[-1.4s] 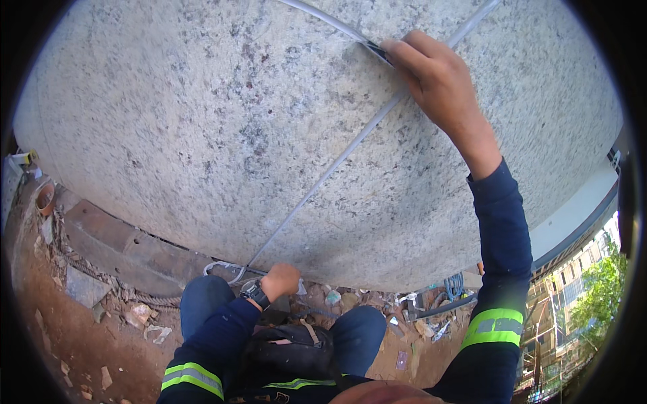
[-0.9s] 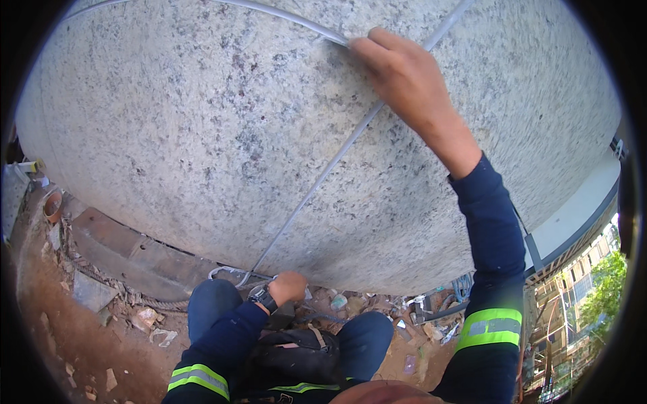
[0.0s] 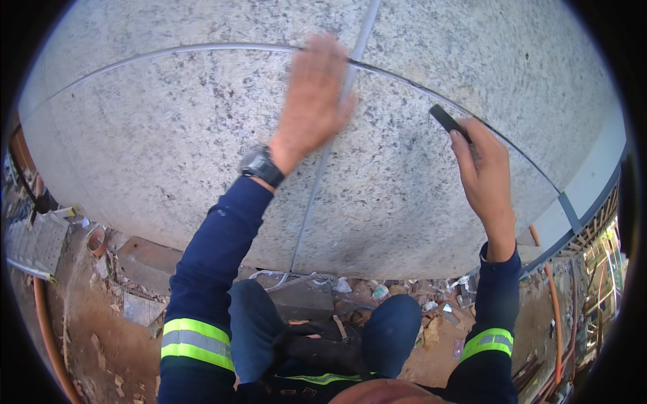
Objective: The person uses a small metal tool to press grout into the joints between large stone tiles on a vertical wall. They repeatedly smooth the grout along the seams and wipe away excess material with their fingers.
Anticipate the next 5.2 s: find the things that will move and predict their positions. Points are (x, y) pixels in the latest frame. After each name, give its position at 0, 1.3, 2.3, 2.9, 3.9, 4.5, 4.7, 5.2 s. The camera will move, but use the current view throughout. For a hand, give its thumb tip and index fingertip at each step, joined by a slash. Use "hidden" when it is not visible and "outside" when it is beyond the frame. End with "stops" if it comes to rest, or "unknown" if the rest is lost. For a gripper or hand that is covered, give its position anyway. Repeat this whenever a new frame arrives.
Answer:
small flat metal scraper: (450, 123) (327, 49) (358, 56) (318, 49) (398, 75) (382, 258) (370, 251) (408, 266)
right hand: (452, 132)/(453, 124) (331, 53)/(344, 53) (347, 55)/(361, 54) (328, 55)/(336, 54) (409, 78)/(406, 75) (385, 258)/(387, 254) (371, 258)/(374, 254) (406, 272)/(408, 266)

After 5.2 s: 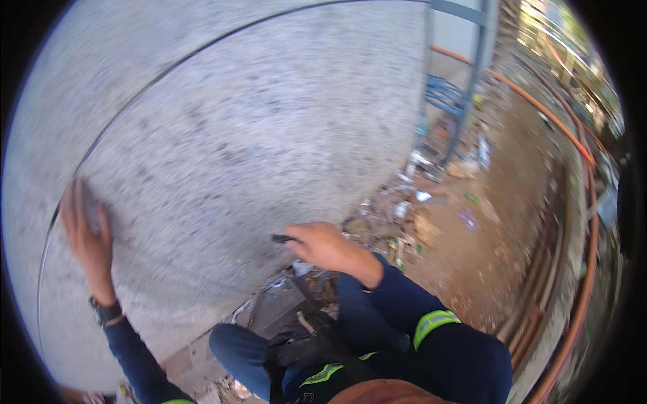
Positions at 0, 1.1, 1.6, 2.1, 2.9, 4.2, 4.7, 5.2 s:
small flat metal scraper: (286, 239) (163, 73) (118, 111) (142, 90) (59, 179) (71, 176) (91, 147) (249, 220)
right hand: (288, 248)/(288, 239) (168, 76)/(169, 67) (128, 108)/(134, 103) (149, 95)/(152, 87) (65, 182)/(66, 175) (71, 180)/(71, 174) (93, 148)/(97, 139) (245, 225)/(259, 229)

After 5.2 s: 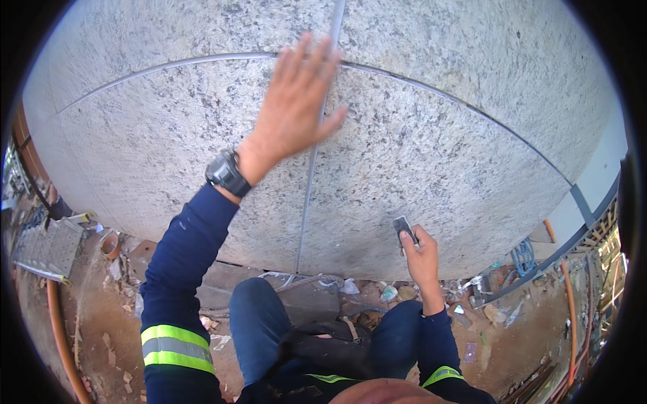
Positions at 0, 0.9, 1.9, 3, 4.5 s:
small flat metal scraper: (405, 231) (383, 71) (367, 60) (409, 237) (521, 153)
left hand: (346, 116)/(346, 59) (318, 22)/outside (318, 17)/outside (387, 89)/(408, 48) (280, 266)/(277, 257)
right hand: (402, 232)/(403, 242) (381, 73)/(388, 64) (364, 52)/(378, 50) (415, 228)/(414, 224) (526, 150)/(525, 148)

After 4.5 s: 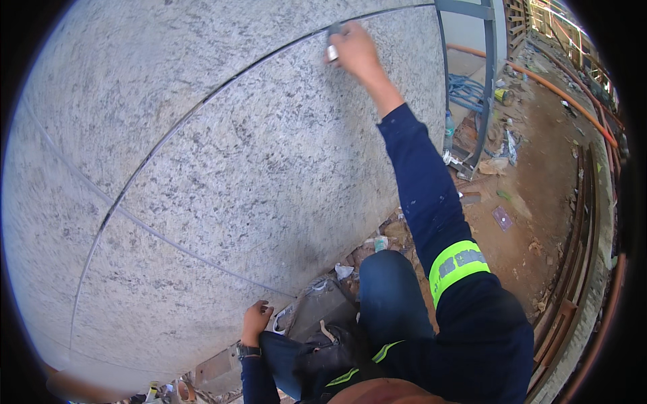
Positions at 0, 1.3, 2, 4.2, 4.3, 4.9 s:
small flat metal scraper: (334, 42) (286, 93) (344, 34) (301, 41) (307, 38) (271, 52)
right hand: (332, 35)/(333, 34) (286, 75)/(286, 82) (331, 43)/(337, 34) (305, 41)/(308, 38) (311, 37)/(313, 33) (272, 53)/(281, 47)

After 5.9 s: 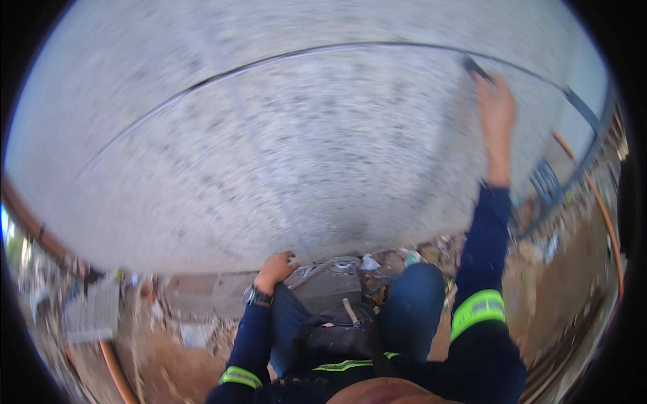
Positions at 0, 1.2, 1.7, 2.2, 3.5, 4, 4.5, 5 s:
small flat metal scraper: (477, 70) (375, 158) (230, 72) (217, 74) (209, 85) (189, 91) (242, 76) (376, 227)
left hand: (297, 266)/(293, 257) (178, 86)/(145, 65) (140, 83)/(110, 75) (141, 81)/(110, 74) (141, 84)/(112, 75) (142, 84)/(112, 75) (140, 88)/(113, 76) (279, 91)/(257, 46)
right hand: (469, 74)/(477, 69) (382, 162)/(387, 167) (232, 77)/(240, 71) (218, 76)/(228, 70) (229, 77)/(213, 83) (207, 84)/(196, 88) (262, 74)/(253, 68) (377, 231)/(378, 224)

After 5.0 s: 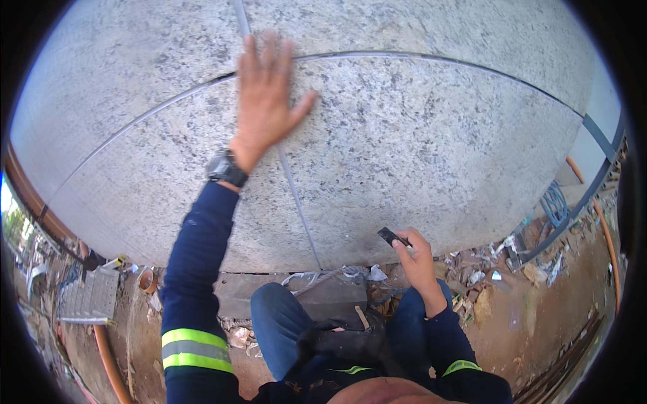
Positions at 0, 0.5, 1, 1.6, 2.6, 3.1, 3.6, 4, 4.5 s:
small flat metal scraper: (394, 239) (392, 245) (400, 166) (320, 51) (305, 57) (298, 54) (311, 58) (326, 56) (321, 62)
left hand: (315, 91)/(301, 41) (274, 84)/(270, 63) (296, 94)/(284, 61) (356, 252)/(356, 238) (355, 277)/(354, 264) (355, 275)/(354, 267) (349, 273)/(346, 265) stops
right hand: (395, 243)/(396, 237) (396, 249)/(396, 242) (398, 171)/(393, 163) (332, 57)/(329, 52) (309, 58)/(317, 52) (311, 54)/(316, 55) (331, 59)/(327, 59) (337, 58)/(336, 52) (313, 59)/(317, 55)

